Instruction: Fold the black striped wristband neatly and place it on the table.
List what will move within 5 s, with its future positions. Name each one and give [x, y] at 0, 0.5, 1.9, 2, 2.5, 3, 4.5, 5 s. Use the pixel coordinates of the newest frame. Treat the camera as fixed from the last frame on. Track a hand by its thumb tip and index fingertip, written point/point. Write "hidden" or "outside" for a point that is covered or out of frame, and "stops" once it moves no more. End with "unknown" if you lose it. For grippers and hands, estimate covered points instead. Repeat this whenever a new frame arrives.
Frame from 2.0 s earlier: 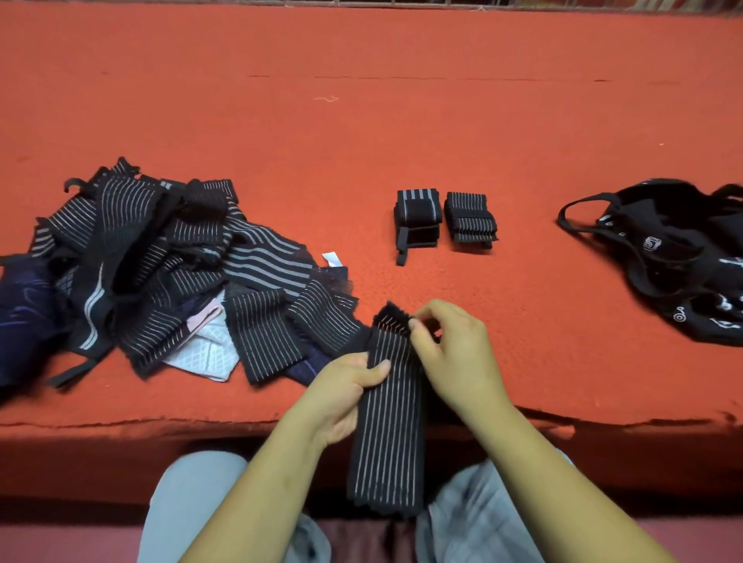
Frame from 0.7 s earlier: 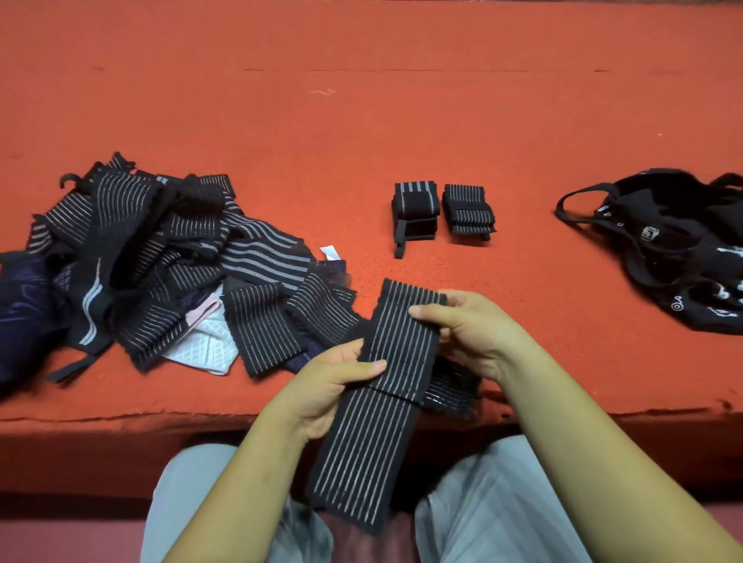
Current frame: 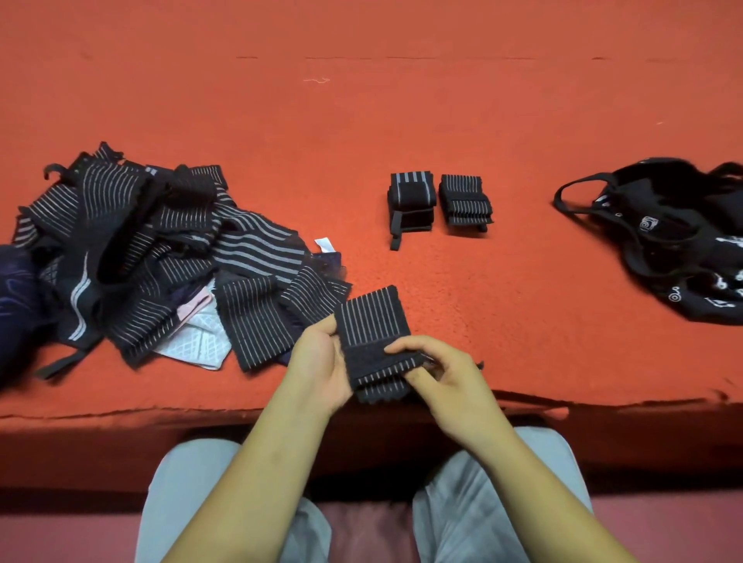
black wristband with thin white stripes: [377, 342] [378, 336] [465, 191] [466, 197] [463, 191] stops
black wristband with thin white stripes: [316, 298] [316, 298] [316, 298] [316, 298] [316, 298] [316, 298] [315, 305] [374, 307]
left hand: [351, 316]/[385, 319] [368, 300]/[372, 289] [454, 193]/[445, 189] [456, 197]/[449, 196] [372, 233]/[376, 230] [311, 316]/[284, 287] [279, 273]/[277, 264] [278, 274]/[278, 265]
right hand: [408, 374]/[386, 354] [393, 352]/[406, 366] [485, 189]/[486, 180] [484, 198]/[485, 195] [418, 279]/[426, 267] [370, 354]/[397, 349] [306, 280]/[317, 280] [398, 267]/[409, 273]

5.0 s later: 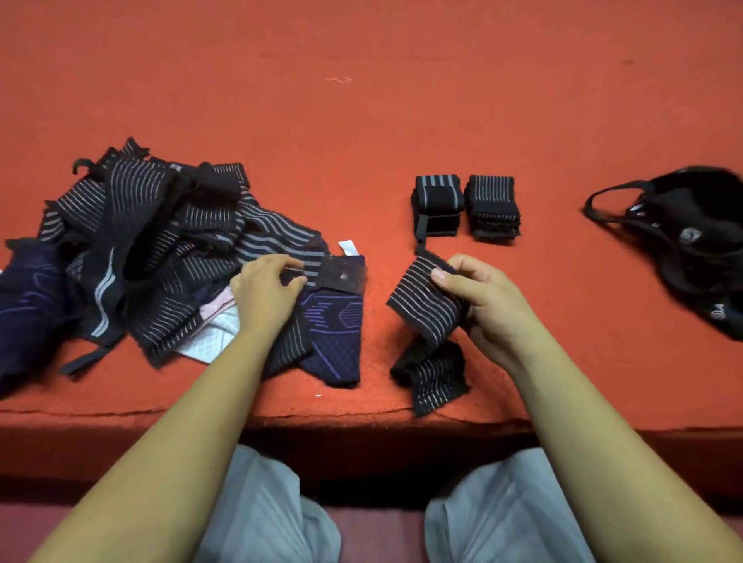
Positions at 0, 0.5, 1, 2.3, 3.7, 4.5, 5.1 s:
black wristband with thin white stripes: [430, 325] [411, 353] [420, 357] [406, 318] [434, 315] [417, 360] [417, 375]
left hand: [301, 277]/[301, 268] [390, 287]/[390, 303] [400, 331]/[404, 334] [382, 270]/[378, 292] [422, 339]/[448, 338] [406, 339]/[421, 341] [412, 359]/[429, 340]
right hand: [431, 275]/[444, 282] [418, 346]/[441, 355] [442, 296]/[443, 301] [438, 352]/[440, 349] [464, 212]/[469, 206] [452, 273]/[454, 271] [439, 325]/[437, 321]

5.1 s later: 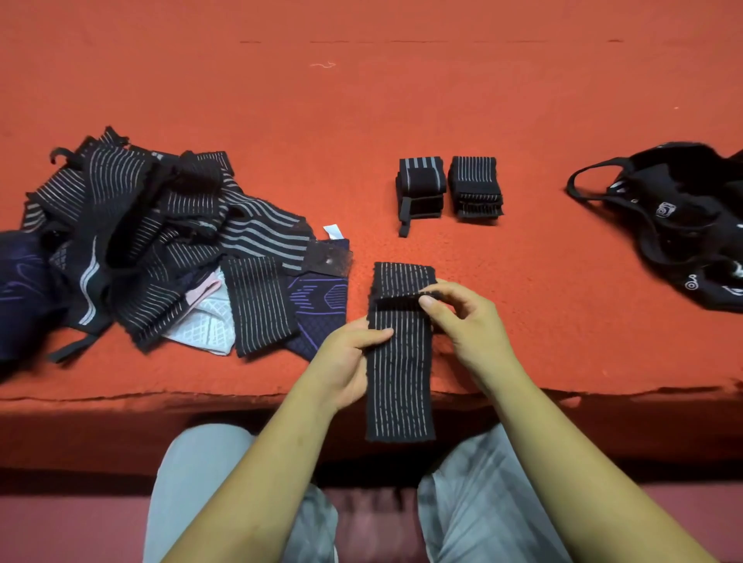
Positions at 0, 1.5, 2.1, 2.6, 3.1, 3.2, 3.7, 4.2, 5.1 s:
black wristband with thin white stripes: [401, 352] [408, 315] [396, 312] [403, 306] [430, 293] [445, 287] [481, 172] stops
left hand: [394, 335]/[411, 316] [393, 311]/[412, 317] [357, 296]/[379, 282] [374, 272]/[383, 267] [420, 254]/[426, 253] [437, 248]/[444, 245] [475, 183]/[456, 178] [467, 186]/[462, 181] [271, 302]/[261, 307]
right hand: [420, 302]/[418, 298] [425, 252]/[426, 232] [428, 333]/[425, 322] [410, 337]/[437, 325] [444, 304]/[454, 295] [463, 264]/[459, 267] [498, 160]/[489, 162] [491, 168]/[492, 169] [317, 314]/[339, 302]

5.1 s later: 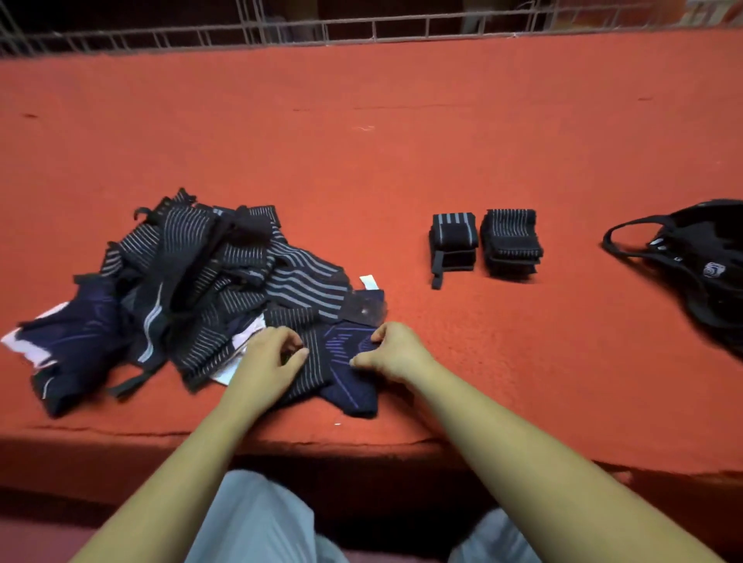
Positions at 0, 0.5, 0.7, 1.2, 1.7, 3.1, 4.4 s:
black wristband with thin white stripes: [304, 348] [304, 348] [300, 348] [310, 332] [368, 382] [415, 330] [352, 353]
left hand: [307, 349]/[298, 353] [315, 365]/[270, 352] [308, 362]/[272, 360] [322, 339]/[292, 352] [333, 333]/[347, 344] [397, 409]/[391, 381] [343, 329]/[342, 312]
right hand: [351, 363]/[372, 352] [350, 360]/[354, 348] [327, 378]/[336, 379] [334, 309]/[333, 333] [355, 366]/[352, 357] [424, 284]/[432, 280] [359, 374]/[368, 337]

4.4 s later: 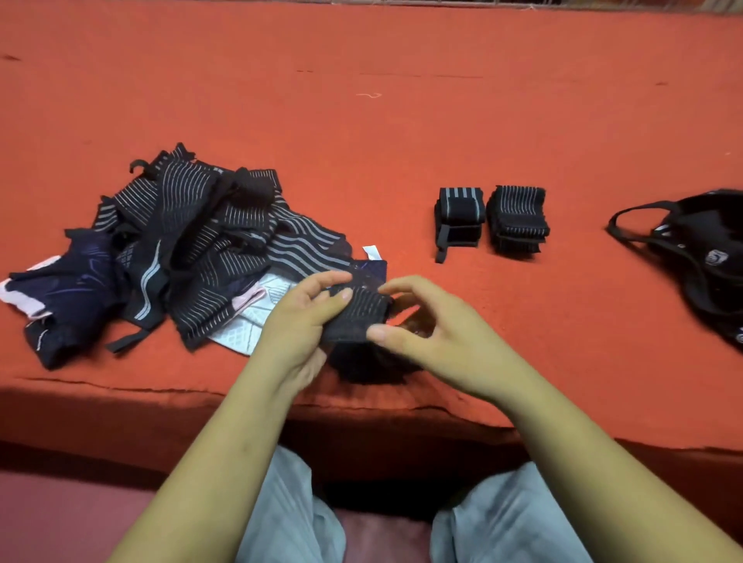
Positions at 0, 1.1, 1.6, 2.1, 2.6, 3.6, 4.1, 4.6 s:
black wristband with thin white stripes: [358, 319] [395, 293] [417, 279] [410, 284] [405, 328] [422, 306] [404, 308] [390, 321]
left hand: [350, 294]/[351, 277] [407, 279]/[399, 255] [413, 337]/[424, 326] [398, 325]/[427, 299] [377, 303]/[405, 297] [414, 301]/[430, 303] [369, 277]/[402, 277] [352, 295]/[373, 287]
right hand: [368, 337]/[377, 302] [420, 234]/[415, 211] [452, 202]/[463, 207] [452, 200]/[458, 205] [415, 296]/[407, 287] [425, 228]/[427, 219] [424, 300]/[426, 286] [417, 352]/[412, 340]

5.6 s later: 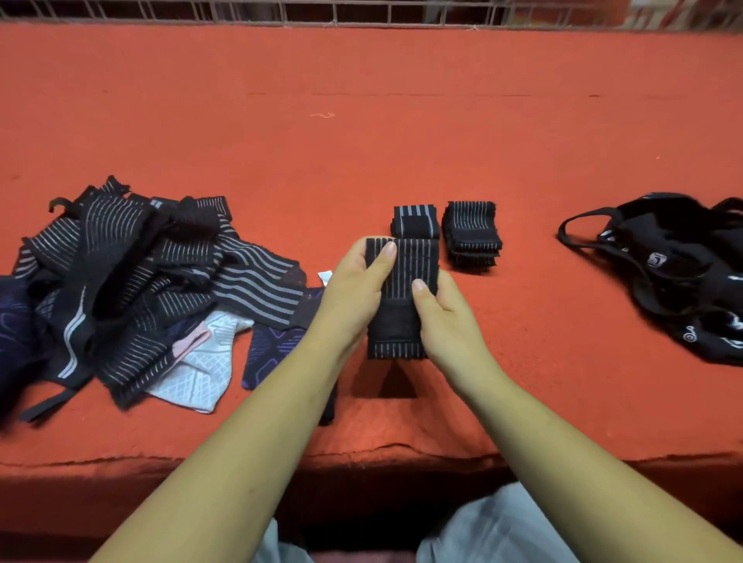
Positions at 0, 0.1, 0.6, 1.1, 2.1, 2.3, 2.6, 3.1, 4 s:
black wristband with thin white stripes: [399, 297] [405, 281] [409, 211] [414, 221] stops
black wristband with wide grey stripes: [260, 287] [260, 287] [260, 287] [260, 287] [259, 284] [259, 288] [263, 290] [270, 265] [388, 319]
left hand: [393, 247]/[399, 250] [401, 243]/[403, 241] [397, 205]/[397, 204] [403, 212]/[406, 214] [218, 332]/[211, 312] [217, 328]/[207, 306] [219, 328]/[207, 304] [205, 316]/[194, 292] [295, 286]/[293, 272]
right hand: [415, 277]/[405, 268] [421, 262]/[410, 263] [425, 214]/[438, 203] [434, 226]/[431, 223] [286, 308]/[301, 301] [287, 307]/[301, 294] [294, 307]/[311, 310] [317, 259]/[321, 268] [483, 262]/[481, 258]

